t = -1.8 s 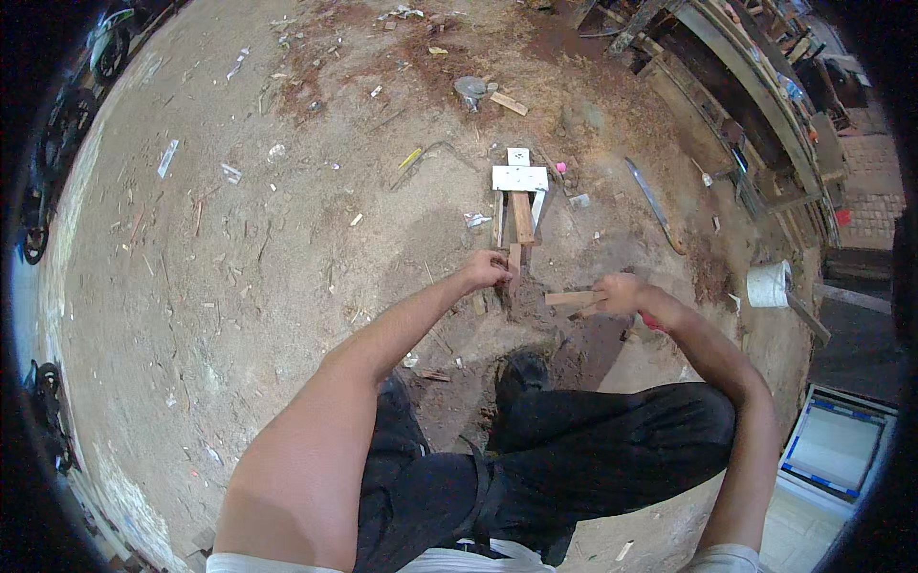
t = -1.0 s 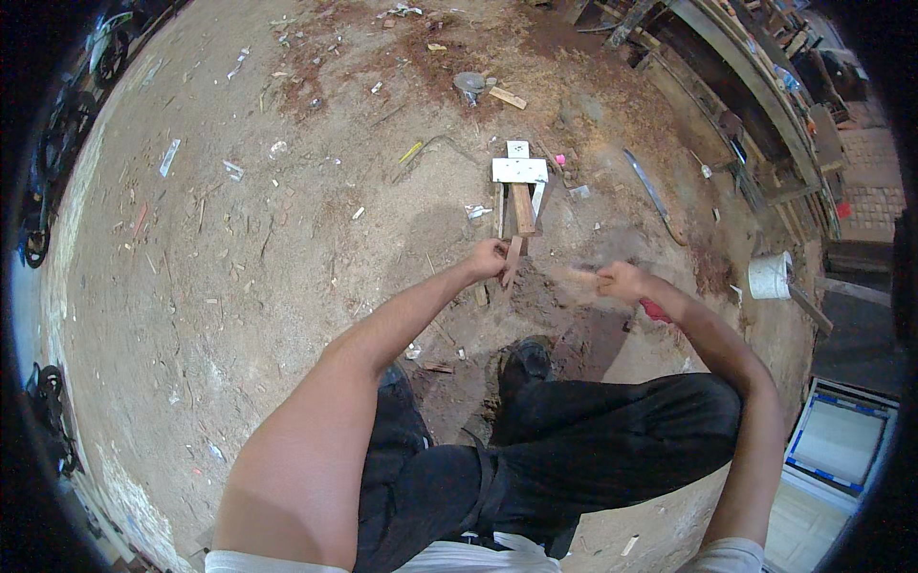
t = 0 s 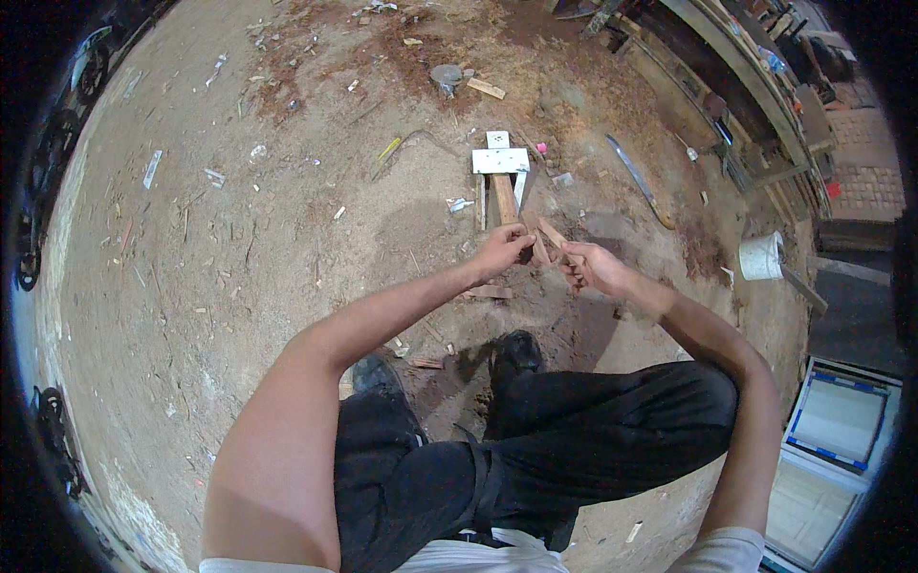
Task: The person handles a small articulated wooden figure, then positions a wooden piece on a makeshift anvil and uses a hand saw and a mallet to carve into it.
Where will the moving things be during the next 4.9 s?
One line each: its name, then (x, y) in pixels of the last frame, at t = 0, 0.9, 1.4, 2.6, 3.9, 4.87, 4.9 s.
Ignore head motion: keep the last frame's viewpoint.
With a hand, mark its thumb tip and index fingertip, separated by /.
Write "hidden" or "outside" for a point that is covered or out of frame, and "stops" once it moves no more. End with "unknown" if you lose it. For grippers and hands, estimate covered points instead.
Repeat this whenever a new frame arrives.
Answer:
wooden slat with an orange face: (555, 236) (548, 230) (552, 244) (557, 262) (527, 234) (533, 267) (536, 269)
wooden slat with a pointed end: (541, 248) (511, 250) (480, 273) (460, 266) stops
left hand: (535, 235)/(533, 245) (515, 238)/(522, 240) (507, 247)/(505, 247) (550, 268)/(551, 257) (508, 238)/(504, 234) (511, 261)/(512, 266) (512, 264)/(514, 268)
right hand: (564, 250)/(554, 257) (568, 244)/(562, 253) (562, 259)/(556, 258) (558, 275)/(547, 274) (561, 249)/(551, 241) (505, 218)/(523, 223) (503, 221)/(522, 226)

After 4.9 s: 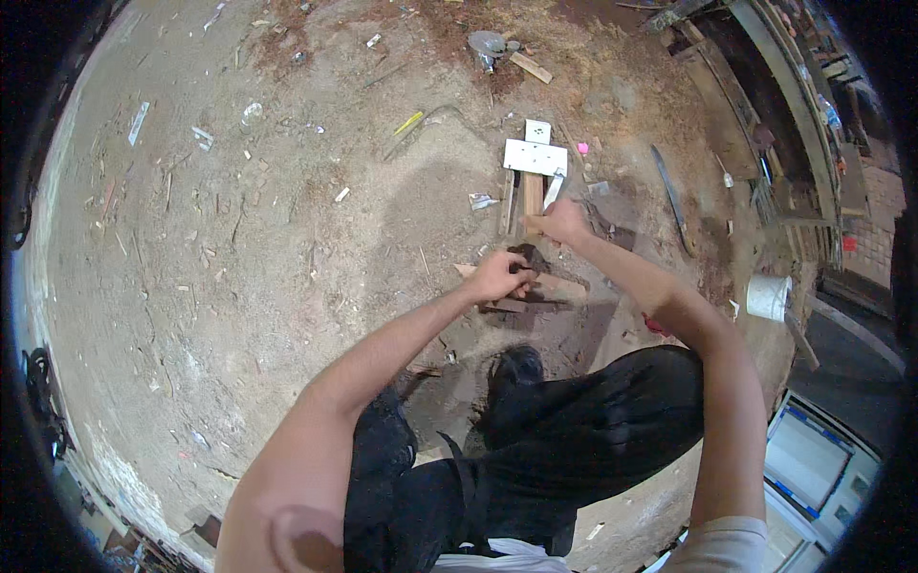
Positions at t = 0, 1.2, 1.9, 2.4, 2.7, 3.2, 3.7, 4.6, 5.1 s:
articulated wooden figure with white head and chest: (534, 168) (800, 141) (868, 320) (878, 263) (883, 304) (883, 298) (718, 168) (589, 232) (557, 189)
wooden slat with an orange face: (556, 284) hidden hidden (542, 344) (539, 347) (542, 349) (546, 348) (551, 350) (546, 336)
left hand: (532, 275)/(533, 278) (546, 344)/(534, 341) (539, 342)/(531, 336) (546, 341)/(538, 340) (537, 335)/(528, 335) (539, 336)/(533, 333) (545, 336)/(537, 333) (546, 338)/(542, 339) (541, 323)/(539, 321)
right hand: (528, 221)/(547, 229) (733, 197)/(719, 158) (805, 303)/(777, 261) (787, 346)/(755, 306) (800, 309)/(760, 265) (794, 295)/(778, 229) (682, 227)/(703, 201) (592, 293)/(601, 277) (579, 245)/(584, 233)

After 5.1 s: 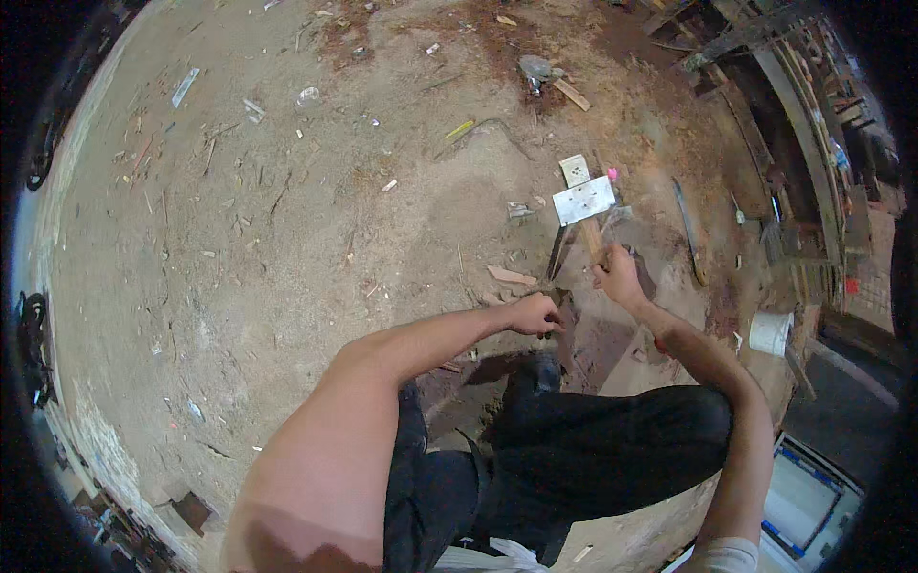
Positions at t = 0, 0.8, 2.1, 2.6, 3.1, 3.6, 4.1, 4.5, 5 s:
articulated wooden figure with white head and chest: (585, 208) (558, 200) (557, 199) (554, 204) (554, 222) (550, 220) (557, 222) (556, 221) (565, 223)
left hand: (560, 331)/(556, 330) (561, 332)/(558, 329) (550, 338)/(551, 331) (550, 338)/(549, 331) (545, 338)/(546, 332) (539, 338)/(535, 331) (533, 337)/(537, 330) stops
right hand: (599, 263)/(605, 252) (571, 238)/(587, 233) (555, 260)/(571, 247) (559, 258)/(576, 239) (550, 275)/(553, 257) (542, 274)/(534, 265) (542, 269)/(539, 256) (538, 263)/(549, 245) (548, 273)/(548, 241)

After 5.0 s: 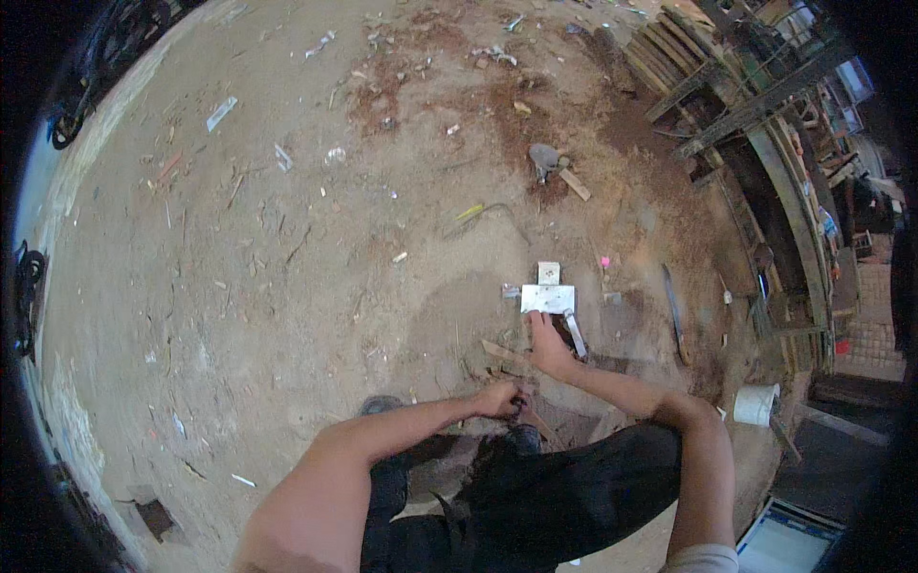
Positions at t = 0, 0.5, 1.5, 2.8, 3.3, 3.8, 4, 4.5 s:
wooden slat with an orange face: (536, 421) (534, 424) (527, 425) (540, 369) stops
wooden slat with a pointed end: (503, 352) (503, 352) (475, 346) (415, 313) stops
left hand: (517, 408)/(522, 402) (517, 412)/(520, 406) (509, 418)/(507, 416) (511, 362)/(514, 369) (493, 358)/(513, 347) (501, 364)/(519, 350) (512, 374)/(519, 357) (511, 368)/(516, 358)
right hand: (529, 350)/(531, 320) (513, 365)/(503, 340) (501, 365)/(483, 351) (568, 386)/(566, 370) (572, 371)/(567, 359) (567, 364)/(559, 361) stops

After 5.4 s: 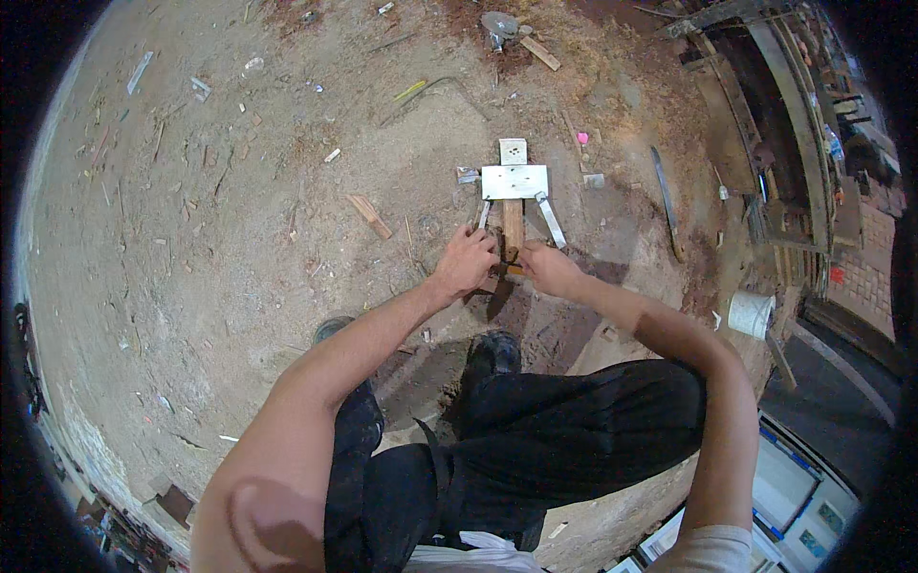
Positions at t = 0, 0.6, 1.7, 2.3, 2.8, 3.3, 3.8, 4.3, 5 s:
wooden slat with an orange face: (512, 269) (525, 266) (517, 250) stops
left hand: (486, 271)/(492, 264) (493, 274)/(492, 262) (481, 259)/(482, 242) (480, 263)/(483, 249) (481, 264)/(483, 248) (481, 266)/(481, 249) (481, 267)/(478, 249) (484, 265)/(484, 243) (470, 278)/(480, 262)
right hand: (527, 269)/(525, 261) (547, 271)/(547, 251) (552, 257)/(556, 241) (551, 260)/(552, 240) (551, 259)/(554, 243) (550, 259)/(553, 242) (552, 259)/(554, 244) (560, 252)/(564, 240) (564, 256)/(563, 234)

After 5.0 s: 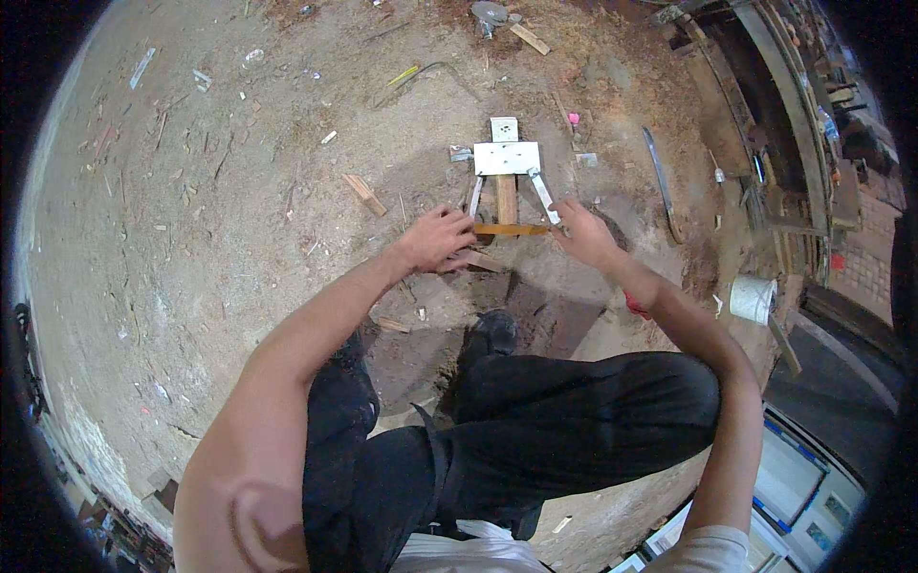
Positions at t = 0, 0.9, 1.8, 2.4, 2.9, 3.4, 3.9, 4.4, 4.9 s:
reddish wooden slat: (483, 261) (415, 222) (416, 219) (416, 219) (416, 219) (416, 219) hidden hidden hidden
left hand: (464, 256)/(473, 239) (385, 216)/(411, 198) (365, 325)/(381, 316) (359, 323)/(377, 317) (376, 315)/(397, 306) (424, 276)/(439, 271) (393, 266)/(413, 260) (376, 247)/(394, 239) (371, 230)/(388, 223)
right hand: (557, 232)/(555, 211) (668, 229)/(670, 211) (603, 404)/(604, 402) (576, 371)/(581, 363) (540, 393)/(544, 384) (558, 468)/(562, 466) (499, 493)/(505, 493) (502, 505)/(506, 513) (503, 504)/(503, 509)

